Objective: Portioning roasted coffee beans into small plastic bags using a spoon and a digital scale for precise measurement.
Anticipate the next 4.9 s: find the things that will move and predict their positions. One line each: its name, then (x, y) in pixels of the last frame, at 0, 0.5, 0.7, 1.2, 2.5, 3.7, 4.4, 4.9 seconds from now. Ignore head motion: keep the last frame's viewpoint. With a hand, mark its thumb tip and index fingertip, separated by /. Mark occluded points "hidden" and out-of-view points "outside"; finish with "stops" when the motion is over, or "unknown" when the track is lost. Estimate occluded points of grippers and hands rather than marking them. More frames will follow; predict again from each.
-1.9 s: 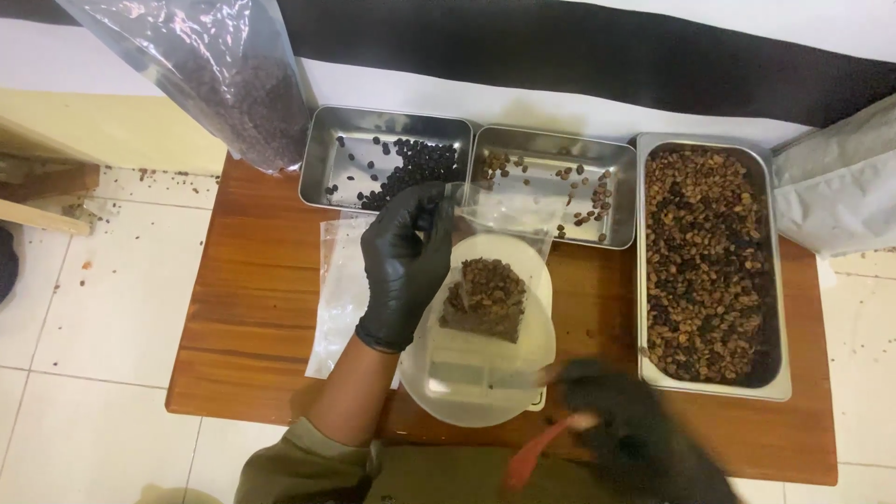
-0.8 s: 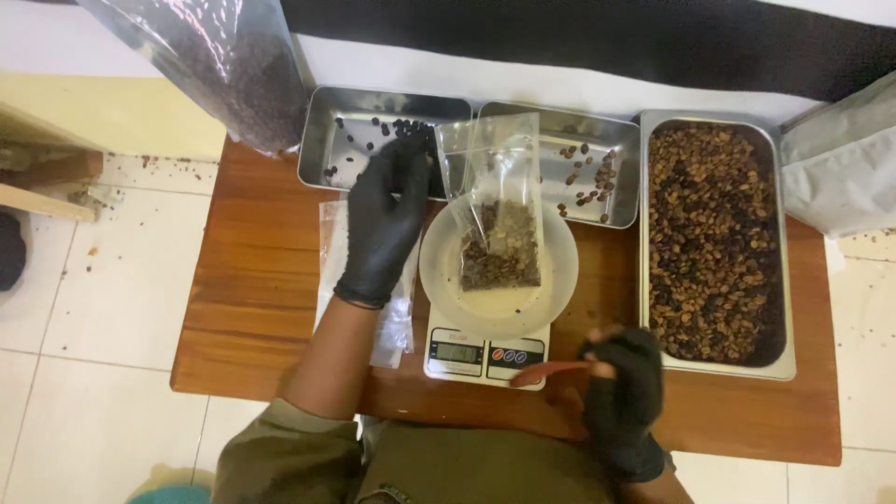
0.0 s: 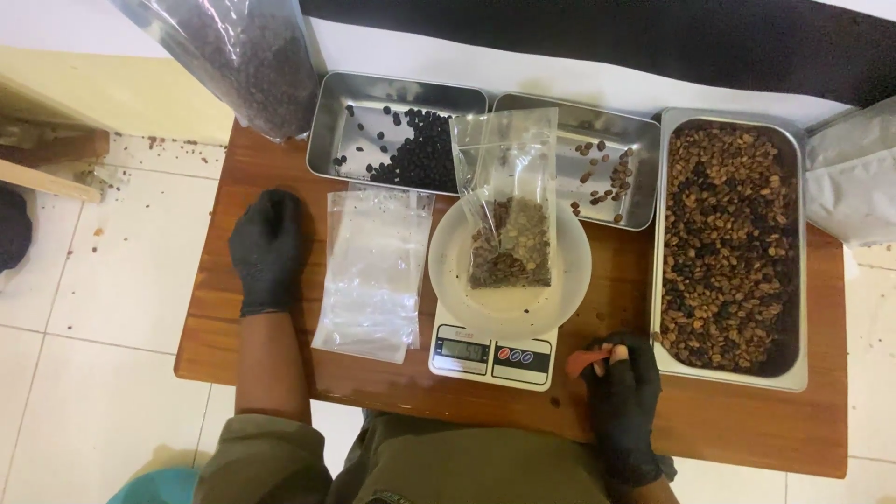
red plastic spoon: (589, 357) (560, 389) (526, 383) (513, 379) (587, 365) (585, 361) (581, 357) (562, 367)
left hand: (286, 205)/(293, 213) (351, 203)/(368, 192) (436, 216)/(437, 194) (438, 233)/(458, 201) (463, 177)/(464, 161) (439, 178)/(433, 138) (286, 177)/(290, 190) (287, 180)/(299, 182)
right hand: (621, 347)/(606, 354) (604, 375)/(587, 374) (567, 374)/(555, 364) (548, 366)/(535, 350) (627, 354)/(607, 352) (625, 352)/(607, 350) (622, 349)/(604, 350) (613, 356)/(598, 361)

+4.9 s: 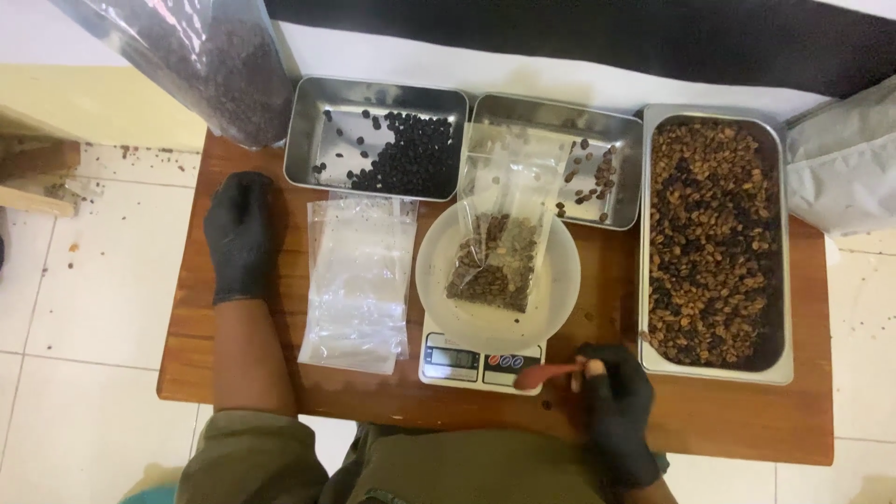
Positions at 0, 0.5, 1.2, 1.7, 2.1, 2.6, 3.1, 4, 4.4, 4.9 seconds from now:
red plastic spoon: (550, 371) (645, 148) (622, 147) (617, 160) (613, 186) (613, 159) (581, 81) (644, 94) (653, 77) (637, 69)
left hand: (261, 191)/(274, 192) (254, 188)/(267, 190) (244, 185)/(263, 189) (245, 183)/(262, 191) (248, 180)/(262, 190) (251, 181)/(264, 186) (246, 184)/(263, 185) (244, 181)/(263, 182) (247, 172)/(264, 173) (246, 169)/(262, 170)
right hand: (600, 358)/(585, 363) (689, 164)/(680, 153) (654, 144)/(645, 136) (654, 151)/(612, 124) (636, 173)/(624, 166) (642, 144)/(626, 134) (627, 69)/(619, 71) (646, 116)/(639, 131) (573, 117)/(584, 123) (543, 128)/(576, 119)

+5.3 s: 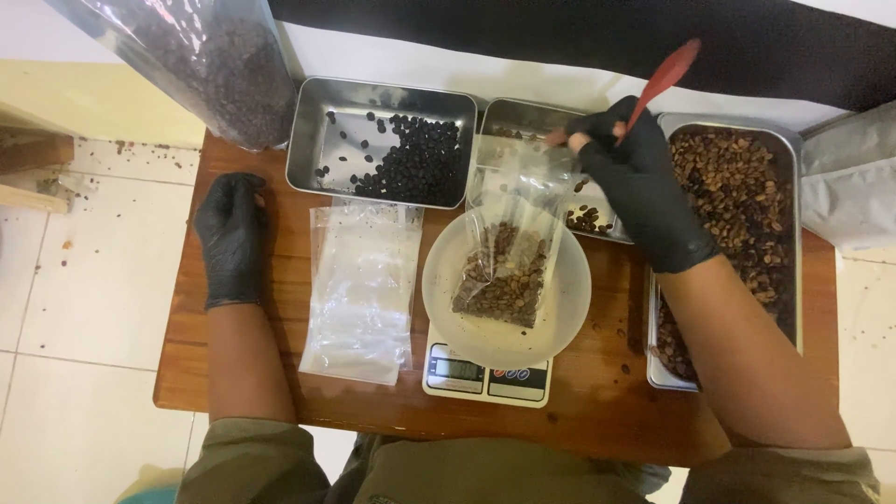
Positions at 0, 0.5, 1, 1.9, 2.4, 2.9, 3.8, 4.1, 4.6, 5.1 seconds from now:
red plastic spoon: (655, 87) (613, 222) (607, 212) (662, 197) (608, 117) (551, 121) (556, 94) (546, 118) (520, 174) (522, 193)
left hand: (246, 177)/(264, 179) (255, 194)/(267, 192) (251, 190)/(266, 191) (250, 195)/(263, 200) (250, 192)/(263, 203) (255, 198)/(268, 199) (444, 199)/(450, 169) (448, 200)/(451, 181) (463, 208)/(463, 201) (463, 207)/(463, 211)
right hand: (566, 141)/(594, 137) (615, 253)/(614, 230) (607, 224)/(629, 222) (693, 199)/(663, 206) (665, 127)/(660, 135) (599, 90)/(590, 95) (609, 57)/(594, 60) (579, 76)/(566, 82) (541, 138)/(524, 138) (547, 151)/(537, 145)

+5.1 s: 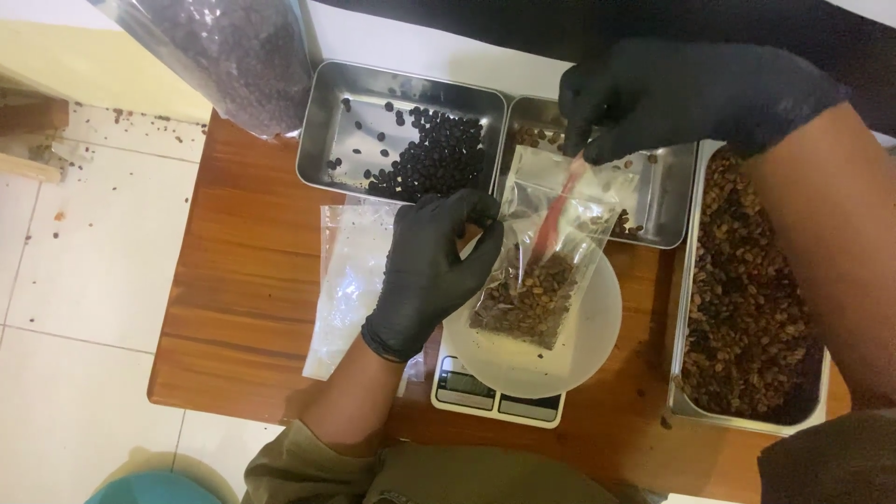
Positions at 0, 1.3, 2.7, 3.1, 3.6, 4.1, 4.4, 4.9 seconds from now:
small clear bag of brown coffee beans: (540, 253) (540, 250) (540, 250) (540, 250) (540, 250) (539, 254) (552, 262) (572, 347)
red plastic spoon: (557, 207) (572, 159) (728, 111) (711, 147) (749, 291) (597, 382) (617, 370) (608, 368)
left hand: (498, 224)/(499, 228) (444, 205)/(462, 184) (429, 222)/(423, 246) (431, 221)/(425, 238) (432, 223)/(427, 252) (516, 243)/(505, 180) (526, 252)/(525, 203) (506, 339)/(520, 342)
right hand: (589, 165)/(578, 156) (602, 117)/(601, 123) (779, 129)/(775, 141) (757, 173)/(758, 161) (801, 315)/(795, 340) (589, 414)/(596, 406) (598, 404)/(602, 394) (600, 401)/(607, 389)

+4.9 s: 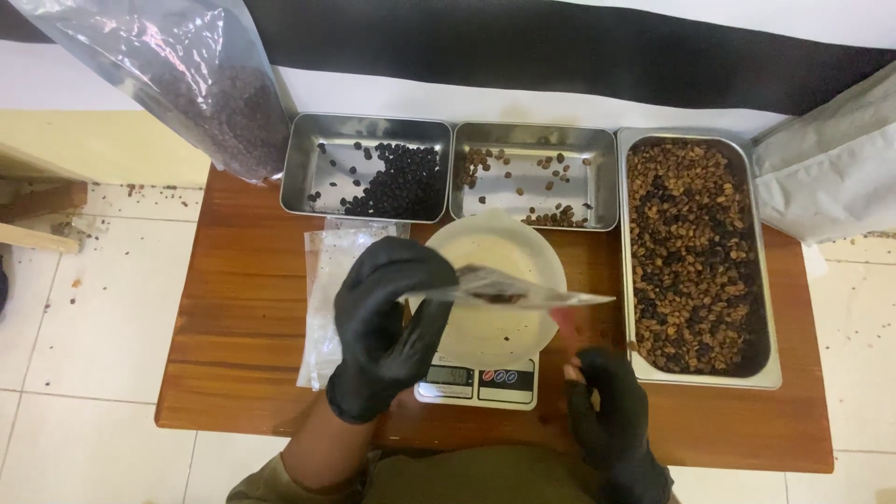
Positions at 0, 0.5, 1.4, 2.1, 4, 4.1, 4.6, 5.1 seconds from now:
small clear bag of brown coffee beans: (504, 291) (516, 297) (571, 234) (546, 256) (609, 166) (593, 147) (586, 171) (570, 213)
red plastic spoon: (567, 336) (526, 312) stops
left hand: (444, 283)/(449, 277) (462, 273)/(469, 269) (481, 206)/(500, 210) (509, 247)/(504, 246) (513, 203)/(529, 211) (497, 192)/(513, 168) (556, 228)/(552, 201) (530, 212)/(536, 195)
right hand: (571, 374)/(576, 363) (599, 345)/(584, 260) (634, 215)/(613, 184) (541, 243)/(539, 227) (652, 205)/(618, 155) (563, 232)/(561, 201) (566, 242)/(568, 173) (572, 212)/(572, 175)

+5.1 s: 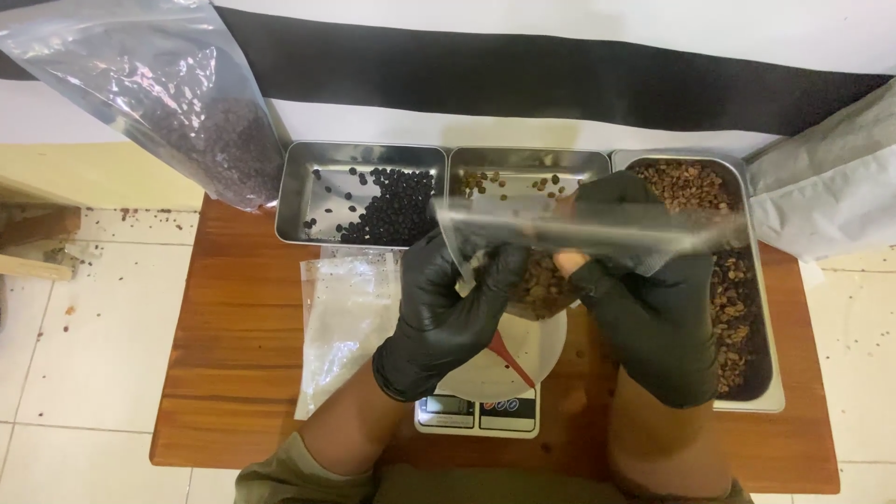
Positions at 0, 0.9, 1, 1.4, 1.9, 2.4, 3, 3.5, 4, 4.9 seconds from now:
small clear bag of brown coffee beans: (560, 248) (572, 238) (569, 246) (658, 197) (566, 145) (534, 155) (562, 155) (607, 170) (571, 182) (471, 295)
left hand: (519, 251)/(524, 233) (522, 268)/(533, 235) (512, 258)/(523, 243) (546, 301)/(544, 185) (535, 257)/(491, 200) (536, 264)/(495, 217) (508, 287)/(487, 288) (516, 317)/(474, 294) (519, 304)/(489, 300) (444, 235)/(514, 211)
right hand: (560, 253)/(560, 216) (582, 265)/(590, 231) (580, 269)/(568, 238) (653, 186)/(678, 192) (554, 262)/(713, 120) (579, 248)/(586, 232) (590, 261)/(594, 242) (626, 265)/(629, 281) (621, 295)/(652, 286) (544, 256)/(530, 221)

